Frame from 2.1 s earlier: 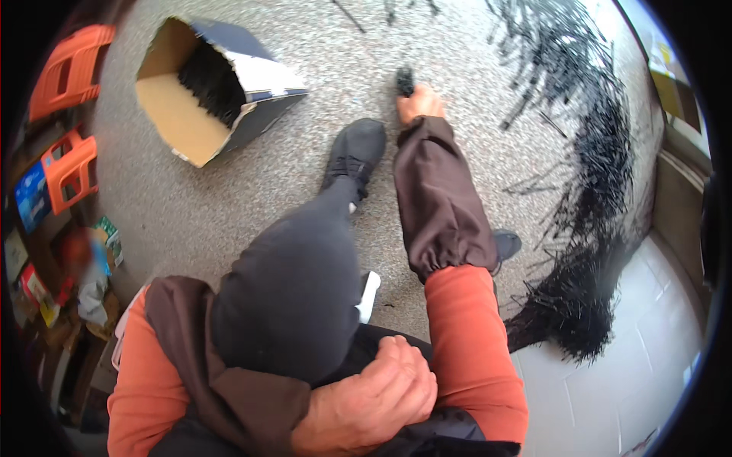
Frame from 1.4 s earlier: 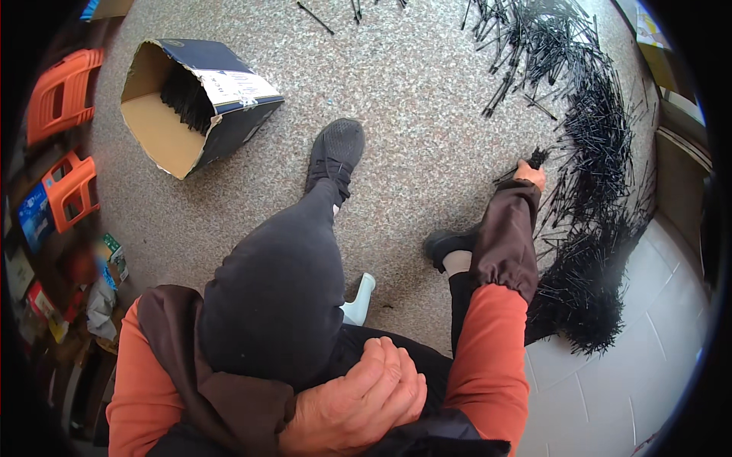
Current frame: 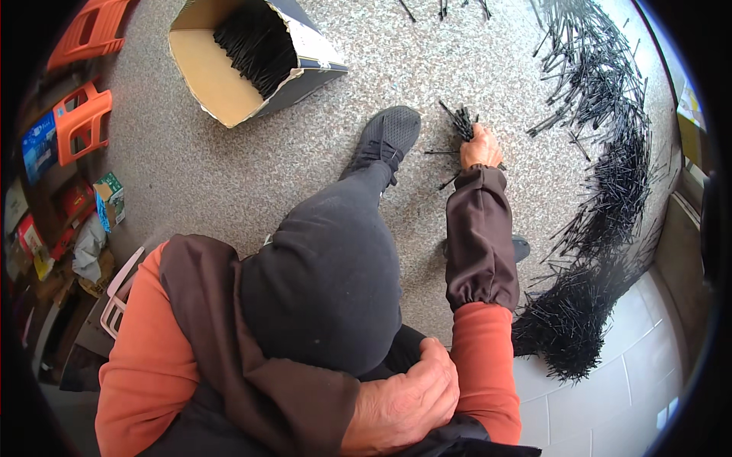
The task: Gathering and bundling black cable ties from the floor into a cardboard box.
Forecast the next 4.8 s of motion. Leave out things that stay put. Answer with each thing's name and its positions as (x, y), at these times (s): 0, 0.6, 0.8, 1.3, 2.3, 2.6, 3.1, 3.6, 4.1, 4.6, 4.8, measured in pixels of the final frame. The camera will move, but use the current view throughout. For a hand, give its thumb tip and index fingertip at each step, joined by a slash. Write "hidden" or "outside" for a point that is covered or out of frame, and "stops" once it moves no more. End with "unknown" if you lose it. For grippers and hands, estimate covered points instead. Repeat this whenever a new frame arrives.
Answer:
bundle of black cable ties: (464, 126) (461, 161) (483, 150) (438, 151) (487, 166) (474, 133) (562, 230) (532, 313) (535, 301) (514, 271) (508, 270)
left hand: (433, 403)/(460, 374) (427, 417)/(455, 377) (429, 419)/(455, 381) (427, 414)/(453, 378) (431, 414)/(459, 378) (426, 409)/(456, 379) (478, 376)/(510, 369) (536, 236)/(547, 268) (496, 331)/(509, 302) (464, 310)/(460, 281) (450, 304)/(454, 283)
right hand: (469, 141)/(476, 130) (458, 161)/(456, 158) (475, 157)/(482, 152) (450, 162)/(452, 155) (479, 175)/(485, 170) (467, 145)/(478, 145) (576, 211)/(568, 214) (518, 306)/(519, 305) (519, 271)/(510, 258) (483, 263)/(478, 233) (477, 268)/(469, 240)

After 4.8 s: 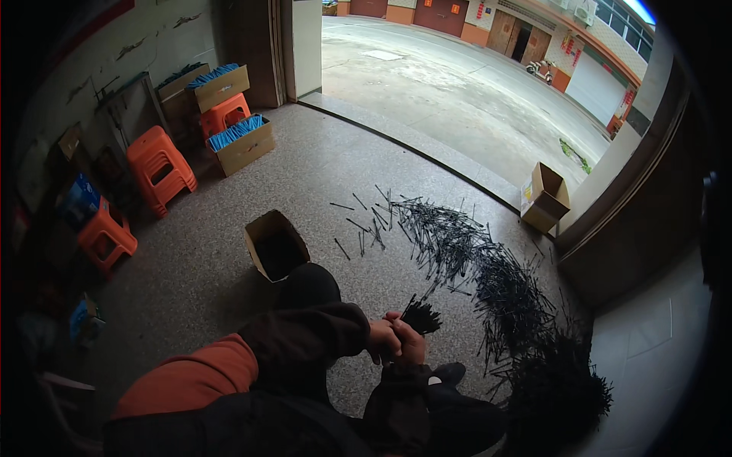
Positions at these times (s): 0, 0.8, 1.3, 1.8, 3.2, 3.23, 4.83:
bundle of black cable ties: (416, 319) (412, 322) (283, 200) (296, 258) hidden hidden hidden
left hand: (399, 353)/(399, 354) (397, 350)/(395, 350) (277, 229)/(272, 232) (281, 269)/(278, 262) (364, 285)/(372, 261) (369, 301)/(378, 279) (399, 335)/(407, 323)
right hand: (400, 322)/(391, 317) (403, 327)/(389, 315) (423, 320)/(417, 313) (407, 330)/(402, 329) (374, 350)/(385, 345) (374, 347)/(386, 341) (403, 336)/(406, 341)

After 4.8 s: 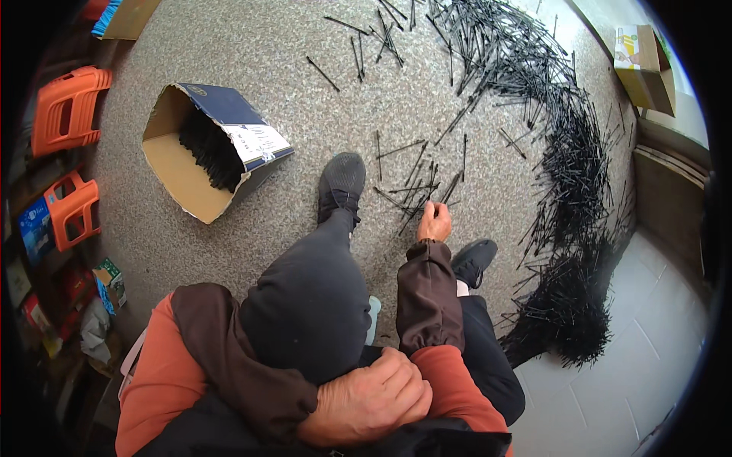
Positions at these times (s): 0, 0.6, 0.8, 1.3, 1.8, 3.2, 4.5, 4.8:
bundle of black cable ties: (439, 206) (465, 155) (454, 163) (439, 182) (443, 165) (441, 157) (421, 166) (412, 144)
right hand: (429, 202)/(433, 207) (465, 161)/(467, 163) (453, 170)/(457, 174) (433, 187)/(437, 189) (427, 166)/(430, 169) (431, 165)/(430, 165) (425, 171)/(429, 161) (402, 152)/(412, 151)

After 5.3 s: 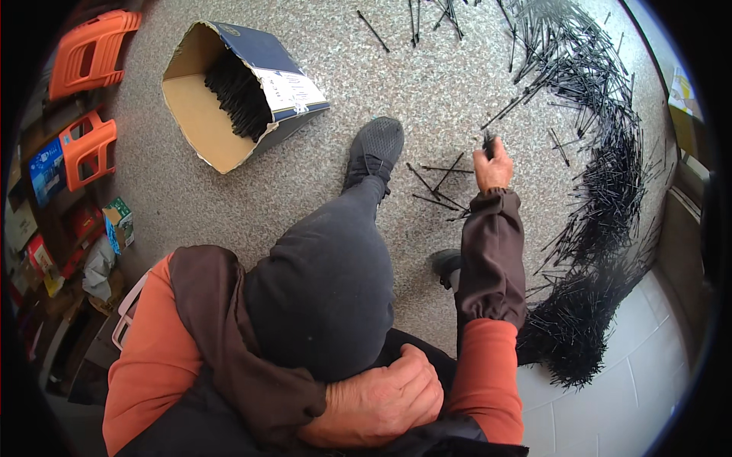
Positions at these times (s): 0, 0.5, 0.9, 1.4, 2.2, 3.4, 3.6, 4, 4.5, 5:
bundle of black cable ties: (488, 146) (449, 176) (439, 177) (473, 211) (469, 215) (537, 94) (535, 56) (516, 61) (513, 140) (502, 212)
right hand: (476, 150)/(482, 142) (451, 185)/(456, 176) (440, 184)/(446, 176) (488, 210)/(484, 205) (470, 222)/(475, 220) (526, 95)/(539, 103) (523, 58)/(537, 68) (520, 74)/(520, 72) (506, 149)/(512, 148) (489, 203)/(488, 208)

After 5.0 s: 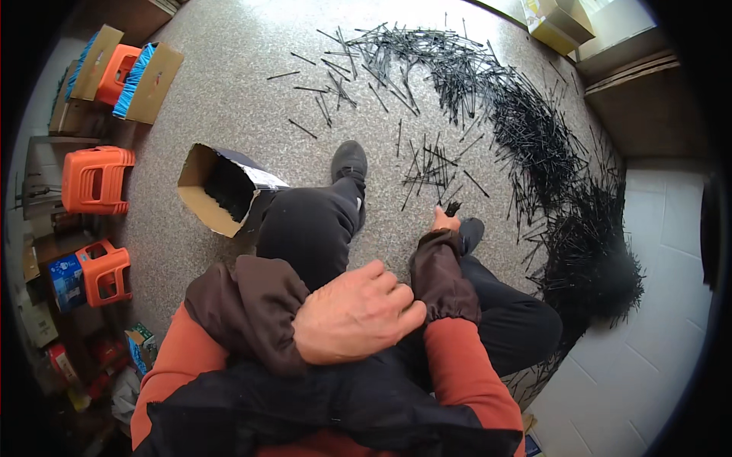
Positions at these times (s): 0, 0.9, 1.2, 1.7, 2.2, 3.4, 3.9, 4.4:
bundle of black cable ties: (452, 210) (486, 187) (462, 189) (481, 144) (461, 168) (465, 159) (469, 159) (458, 162)
left hand: (389, 330)/(409, 302) (423, 296)/(438, 267) (419, 293)/(437, 268) (421, 270)/(432, 247) (422, 284)/(439, 259) (415, 280)/(433, 253) unknown
right hand: (436, 209)/(441, 215) (472, 185)/(473, 189) (464, 196)/(465, 186) (471, 149)/(480, 153) (448, 166)/(459, 177) (456, 163)/(460, 166) (459, 163)/(463, 164) (448, 169)/(455, 171)

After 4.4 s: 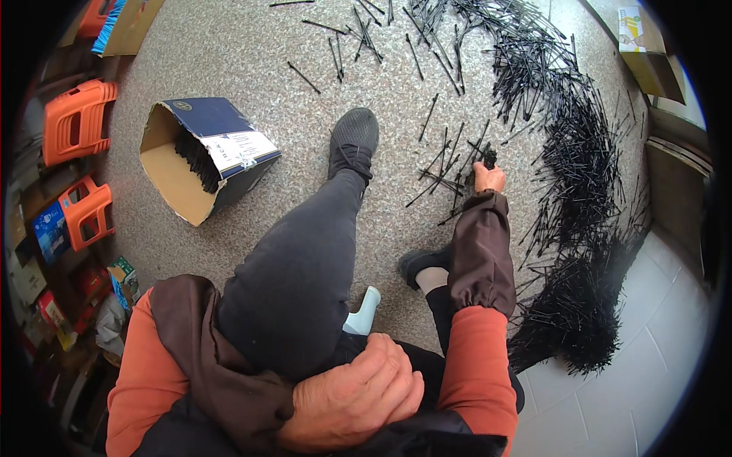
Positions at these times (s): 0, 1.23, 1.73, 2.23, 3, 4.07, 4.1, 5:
bundle of black cable ties: (488, 159) (471, 176) (503, 189) (489, 192) (459, 185) (423, 168) (424, 167) (431, 191)
right hand: (474, 163)/(482, 167) (482, 173)/(481, 171) (513, 197)/(515, 196) (482, 203)/(489, 198) (452, 193)/(460, 192) (417, 178)/(427, 181) (416, 177)/(426, 180) (420, 196)/(427, 201)

